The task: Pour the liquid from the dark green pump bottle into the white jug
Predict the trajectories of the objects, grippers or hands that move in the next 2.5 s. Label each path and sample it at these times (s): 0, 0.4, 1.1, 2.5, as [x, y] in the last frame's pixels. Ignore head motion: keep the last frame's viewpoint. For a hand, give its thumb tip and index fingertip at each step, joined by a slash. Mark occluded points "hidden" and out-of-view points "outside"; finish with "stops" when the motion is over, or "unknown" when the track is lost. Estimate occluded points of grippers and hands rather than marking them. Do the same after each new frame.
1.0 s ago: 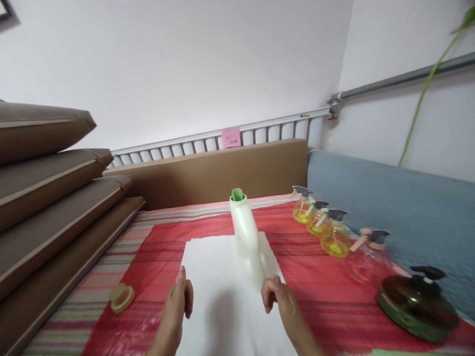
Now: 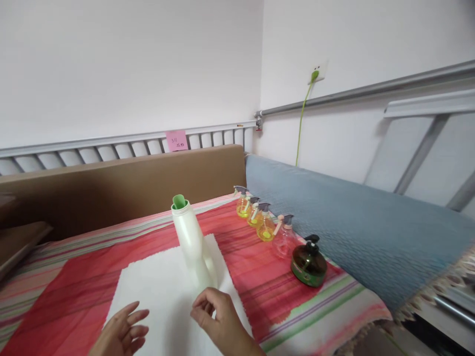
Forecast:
left hand: [136, 310]/[135, 304] [129, 327]/[127, 315] [136, 331]/[107, 301] [206, 247]/[200, 246]
right hand: [195, 311]/[194, 312] [197, 310]/[192, 299] [212, 298]/[214, 264] [230, 289]/[228, 274]

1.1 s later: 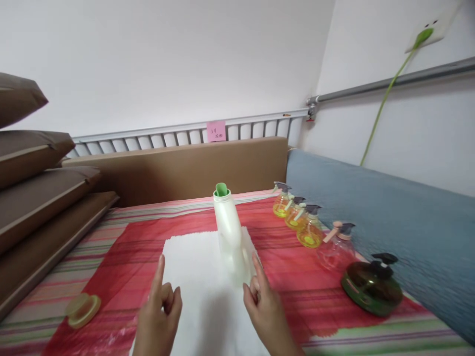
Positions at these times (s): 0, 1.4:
left hand: [184, 290]/[162, 260] [245, 236]/[237, 234]
right hand: [247, 285]/[250, 254] [266, 282]/[263, 268]

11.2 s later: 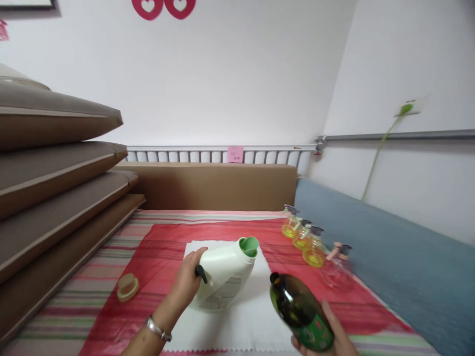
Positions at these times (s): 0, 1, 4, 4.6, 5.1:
white jug with green spout: [226, 273] [248, 276] [204, 283] [201, 278] [196, 276]
dark green bottle: [301, 311] [330, 269] [227, 223] [252, 300] [223, 341]
black pump head with tube: [201, 273] [229, 269] [182, 287] [169, 285] [113, 300]
left hand: [195, 274]/[207, 250] [219, 266]/[234, 248] [184, 282]/[189, 270] [177, 282]/[179, 264] [127, 267]/[134, 249]
right hand: [321, 296]/[305, 294] [342, 252]/[333, 245] [225, 225]/[228, 197] [260, 284]/[248, 289] [232, 311]/[221, 322]

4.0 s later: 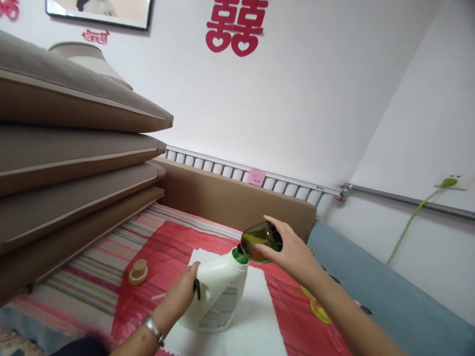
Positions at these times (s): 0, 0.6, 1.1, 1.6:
white jug with green spout: [219, 291] [217, 285] [220, 281] [220, 281]
dark green bottle: [261, 241] [264, 326] [231, 355] [228, 355]
black pump head with tube: [197, 288] [185, 282] [163, 275] [173, 283]
left hand: [200, 283]/[205, 274] [193, 281]/[196, 265] [178, 251]/[180, 237] [189, 260]/[190, 246]
right hand: [260, 242]/[265, 217] [275, 311]/[260, 313] [244, 329]/[230, 336] [242, 330]/[227, 337]

